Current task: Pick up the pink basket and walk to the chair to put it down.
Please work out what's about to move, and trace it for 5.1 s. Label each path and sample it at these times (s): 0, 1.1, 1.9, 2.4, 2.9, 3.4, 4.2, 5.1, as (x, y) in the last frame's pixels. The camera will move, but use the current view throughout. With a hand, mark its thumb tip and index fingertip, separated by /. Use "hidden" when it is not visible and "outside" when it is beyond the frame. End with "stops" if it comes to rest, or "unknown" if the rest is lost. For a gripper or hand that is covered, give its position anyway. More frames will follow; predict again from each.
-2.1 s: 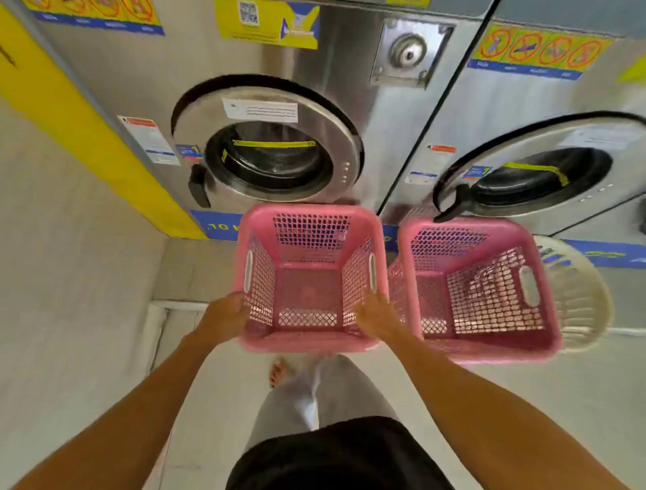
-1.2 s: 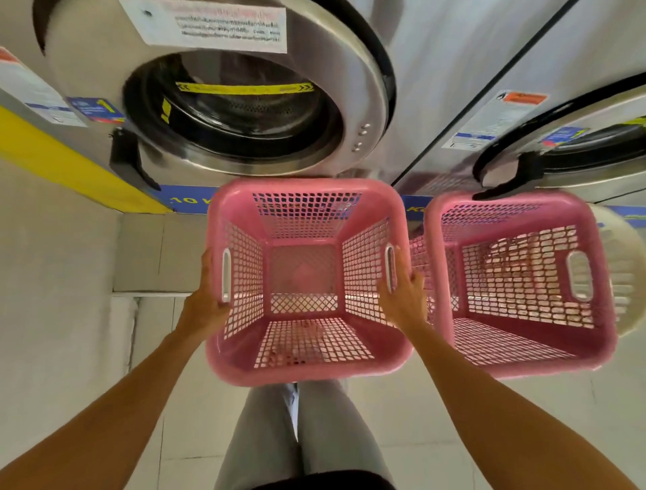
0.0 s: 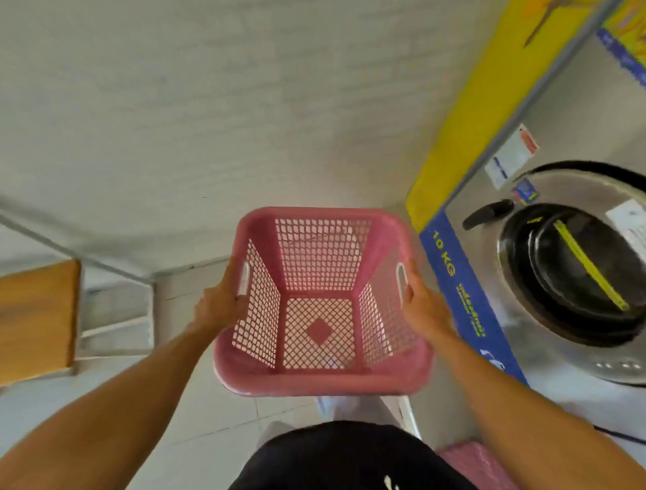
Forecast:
pink square laundry basket: (321, 303) outside outside outside outside outside outside outside
left hand: (245, 295)/(239, 246) outside outside outside outside outside outside outside
right hand: (405, 282)/(410, 255) outside outside outside outside outside outside outside

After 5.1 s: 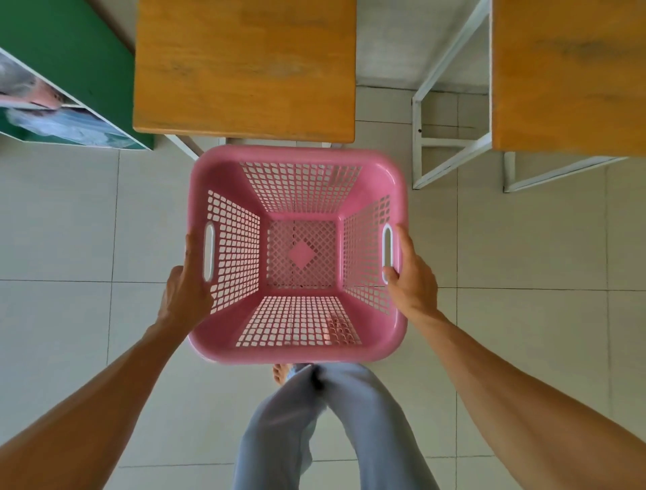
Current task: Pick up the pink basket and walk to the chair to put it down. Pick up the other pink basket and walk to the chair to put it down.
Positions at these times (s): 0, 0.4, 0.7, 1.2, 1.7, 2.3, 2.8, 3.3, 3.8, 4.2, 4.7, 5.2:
pink square laundry basket: (299, 255) (298, 248) (285, 230) stops
left hand: (217, 279)/(196, 225) (224, 282)/(196, 222) (264, 340)/(267, 301) (372, 479)/(397, 431) outside outside outside outside outside outside outside outside
right hand: (388, 267)/(400, 223) (399, 273)/(397, 221) (401, 327)/(411, 273) outside/(538, 440) outside outside outside outside outside outside outside outside

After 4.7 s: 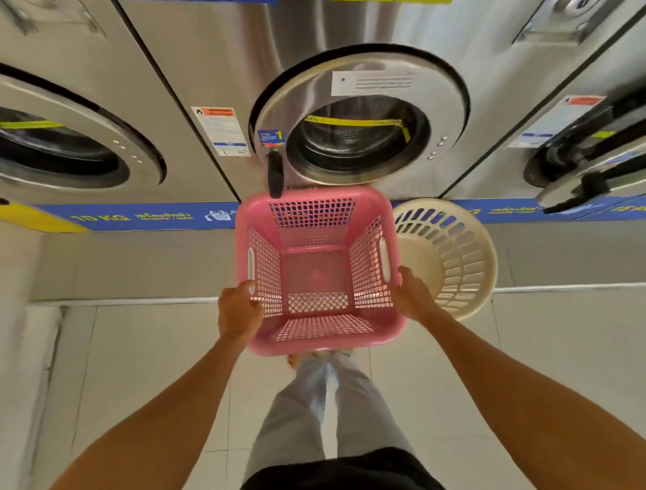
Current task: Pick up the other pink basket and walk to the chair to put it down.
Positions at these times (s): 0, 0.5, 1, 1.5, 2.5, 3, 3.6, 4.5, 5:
pink square laundry basket: (319, 271) (318, 273) (309, 320) (266, 406) outside outside outside outside outside
left hand: (254, 301)/(254, 289) (255, 284)/(243, 249) (230, 353)/(200, 326) outside outside outside outside outside outside
right hand: (392, 280)/(398, 272) (379, 270)/(395, 235) (367, 265)/(362, 229) (260, 318)/(233, 296) outside outside outside outside outside

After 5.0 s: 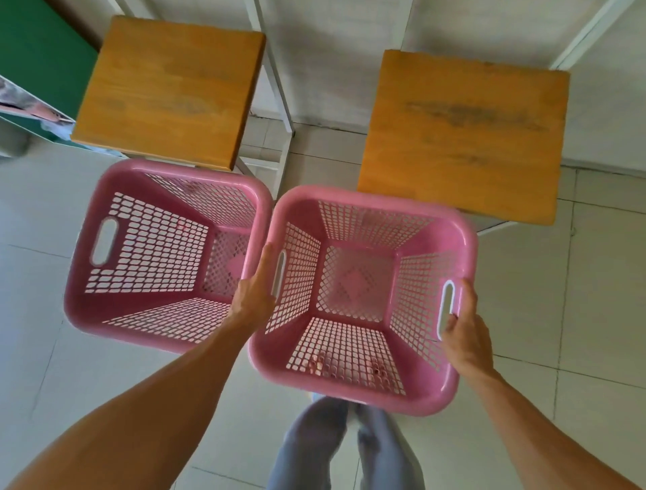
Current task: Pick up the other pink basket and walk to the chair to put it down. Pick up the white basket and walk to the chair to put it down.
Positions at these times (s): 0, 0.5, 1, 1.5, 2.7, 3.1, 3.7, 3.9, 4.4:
pink square laundry basket: (361, 299) (364, 300) (362, 291) (305, 225) stops
left hand: (264, 293)/(263, 242) (266, 301)/(275, 251) (281, 315)/(284, 277) (330, 358)/(337, 300) outside outside outside outside outside
right hand: (457, 315)/(463, 279) (449, 316)/(458, 281) (446, 322)/(455, 273) (444, 354)/(457, 315) outside outside unknown

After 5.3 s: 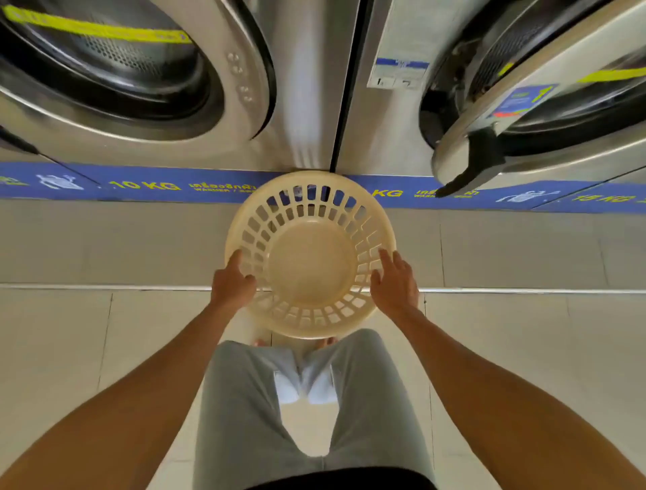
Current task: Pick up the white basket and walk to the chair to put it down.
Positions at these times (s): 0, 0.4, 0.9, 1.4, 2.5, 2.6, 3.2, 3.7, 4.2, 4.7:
white round laundry basket: (311, 255) (308, 254) (292, 305) (236, 373) outside outside outside outside outside outside
left hand: (248, 278)/(239, 250) (246, 274)/(237, 236) (195, 346)/(181, 294) outside/(73, 446) outside outside outside outside outside outside
right hand: (375, 271)/(384, 250) (379, 249)/(381, 227) (383, 267)/(373, 239) (313, 287)/(282, 252) outside outside outside outside outside outside

